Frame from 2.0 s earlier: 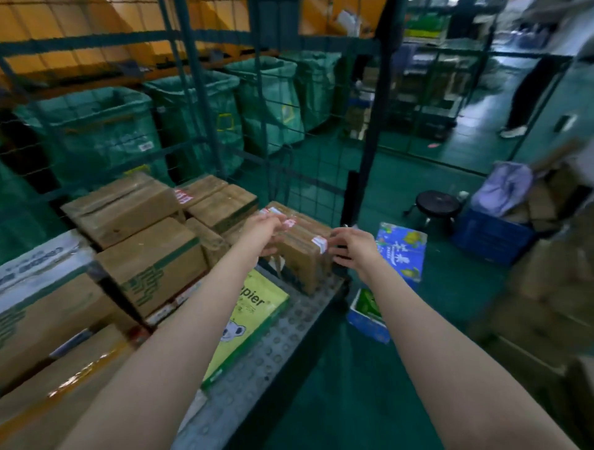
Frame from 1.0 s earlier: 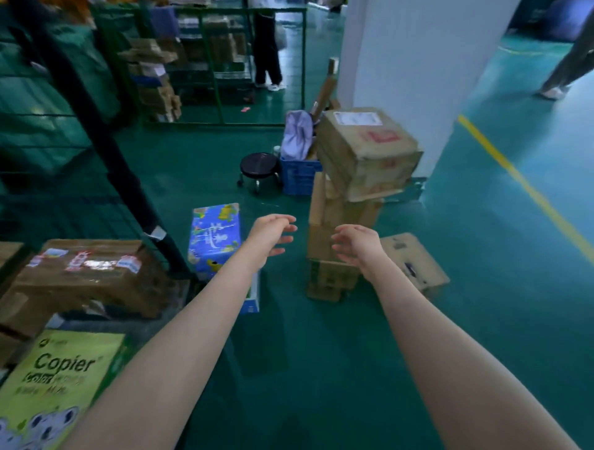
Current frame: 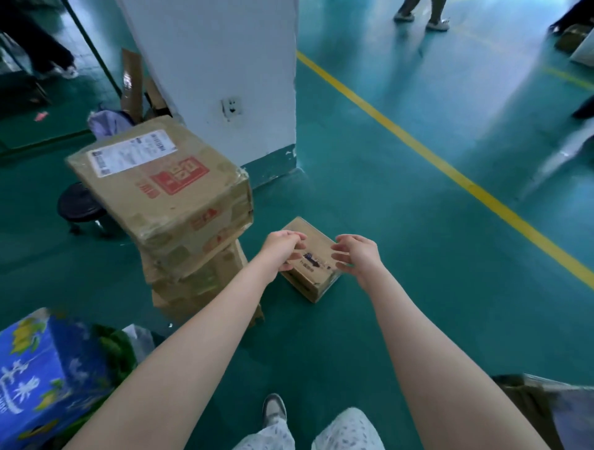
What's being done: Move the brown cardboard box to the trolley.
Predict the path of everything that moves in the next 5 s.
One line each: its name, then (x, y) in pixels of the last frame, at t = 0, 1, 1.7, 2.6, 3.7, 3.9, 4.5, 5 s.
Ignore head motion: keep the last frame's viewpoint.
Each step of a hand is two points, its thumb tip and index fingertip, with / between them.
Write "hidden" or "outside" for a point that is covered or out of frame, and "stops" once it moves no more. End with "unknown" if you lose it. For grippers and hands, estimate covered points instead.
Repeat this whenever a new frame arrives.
brown box with blue arrow and barcode: (309, 260) (309, 260) (316, 258) (319, 277) (295, 393) (273, 432) outside outside
left hand: (296, 237)/(306, 237) (305, 256)/(304, 255) (318, 264)/(300, 275) (290, 273)/(285, 280) (251, 419)/(249, 431) outside outside outside
right hand: (342, 243)/(335, 240) (331, 238)/(328, 240) (335, 252)/(341, 246) (314, 241)/(317, 235) (264, 354)/(265, 349) (241, 392)/(239, 384) outside outside

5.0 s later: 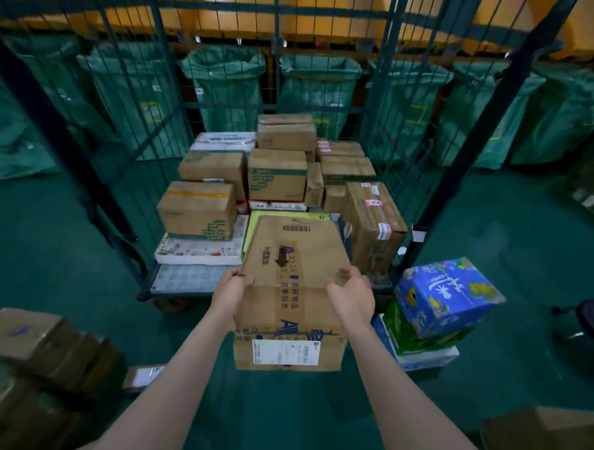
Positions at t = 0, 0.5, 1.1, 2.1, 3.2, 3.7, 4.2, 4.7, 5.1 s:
brown box with blue arrow and barcode: (291, 289) (281, 262) (274, 206) (255, 203) (250, 207) (249, 208) (251, 204) stops
left hand: (249, 276)/(251, 272) (244, 250)/(243, 247) (248, 203)/(246, 199) (233, 219)/(232, 213) (223, 222)/(220, 219) (226, 223)/(214, 216) (238, 214)/(230, 206) (254, 210)/(245, 202) (254, 208)/(246, 202)
right hand: (332, 278)/(340, 266) (312, 250)/(311, 245) (297, 199)/(299, 197) (269, 216)/(273, 212) (262, 219)/(263, 213) (259, 220)/(268, 210) (256, 223)/(275, 209) (254, 219)/(274, 207) (257, 216)/(274, 205)

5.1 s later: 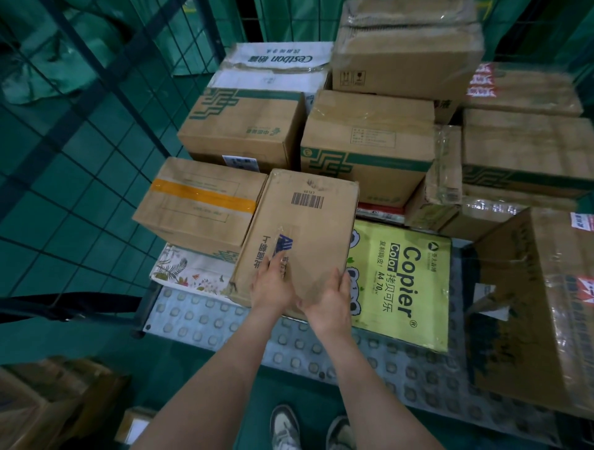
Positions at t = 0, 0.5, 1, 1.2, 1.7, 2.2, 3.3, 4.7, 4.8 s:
brown box with blue arrow and barcode: (297, 239) (304, 237) (304, 237) (304, 237) (304, 237) (304, 237) (325, 244) (262, 248) (261, 244)
brown box with orange tape: (200, 207) (200, 207) (201, 202) (205, 203) (198, 213) (190, 235) (162, 217) stops
left hand: (291, 275)/(280, 248) (243, 259)/(229, 244) (204, 221)/(205, 231) (202, 216)/(184, 232) (186, 221)/(174, 232) (160, 229)/(150, 240) (236, 190)/(232, 182) (234, 184)/(222, 187) (234, 179)/(224, 175)
right hand: (296, 298)/(339, 265) (257, 270)/(276, 238) (234, 202)/(248, 186) (236, 200)/(250, 184) (233, 188)/(253, 192) (212, 227)/(242, 238) (257, 201)/(256, 193) (278, 220)/(304, 203) (277, 211)/(297, 198)

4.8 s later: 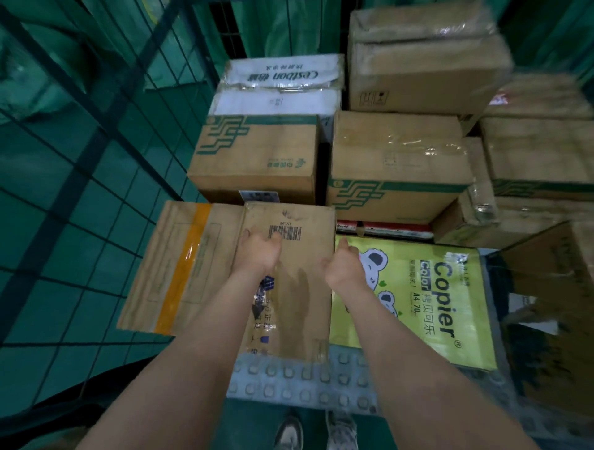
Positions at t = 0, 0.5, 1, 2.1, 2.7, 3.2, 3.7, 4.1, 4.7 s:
left hand: (276, 229)/(258, 222) (295, 248)/(305, 248) outside unknown
right hand: (326, 259)/(341, 239) (359, 320)/(354, 327) outside unknown

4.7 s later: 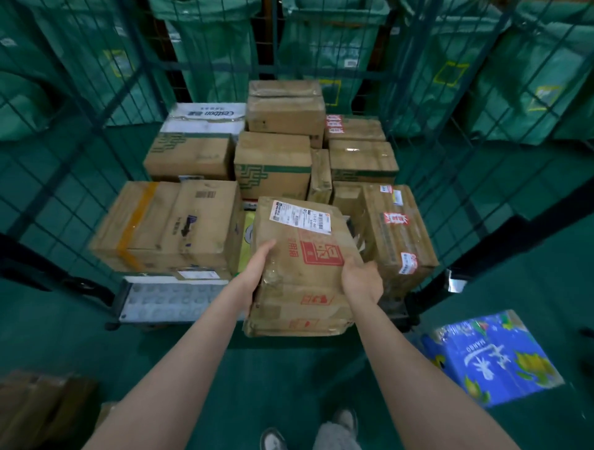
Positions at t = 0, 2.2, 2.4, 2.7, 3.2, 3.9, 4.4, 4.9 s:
brown box with red print and white label: (302, 264) (256, 215) stops
left hand: (276, 239)/(291, 259) (264, 215)/(250, 215) (264, 204)/(253, 213) (259, 209)/(251, 214) (280, 196)/(286, 205) (353, 222)/(350, 232) (467, 363)/(456, 371) outside

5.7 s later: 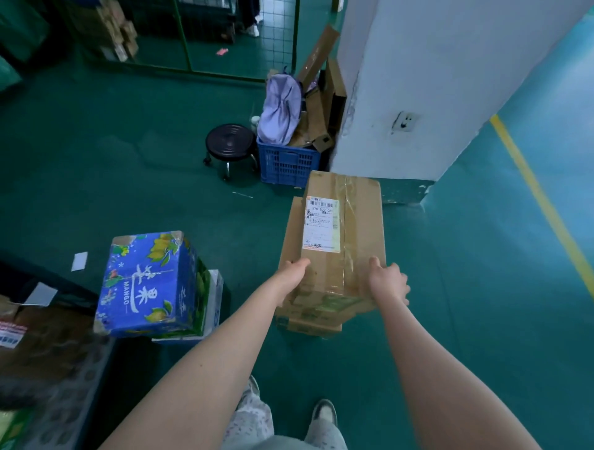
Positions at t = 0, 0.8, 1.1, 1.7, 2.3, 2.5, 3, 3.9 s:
brown taped box with white and green label: (342, 241) (189, 304) (68, 433) outside outside outside outside outside
left hand: (307, 258)/(290, 261) (157, 351)/(155, 366) outside outside outside outside outside outside
right hand: (376, 259)/(390, 268) (209, 287)/(235, 261) (87, 396)/(117, 353) outside outside outside outside outside

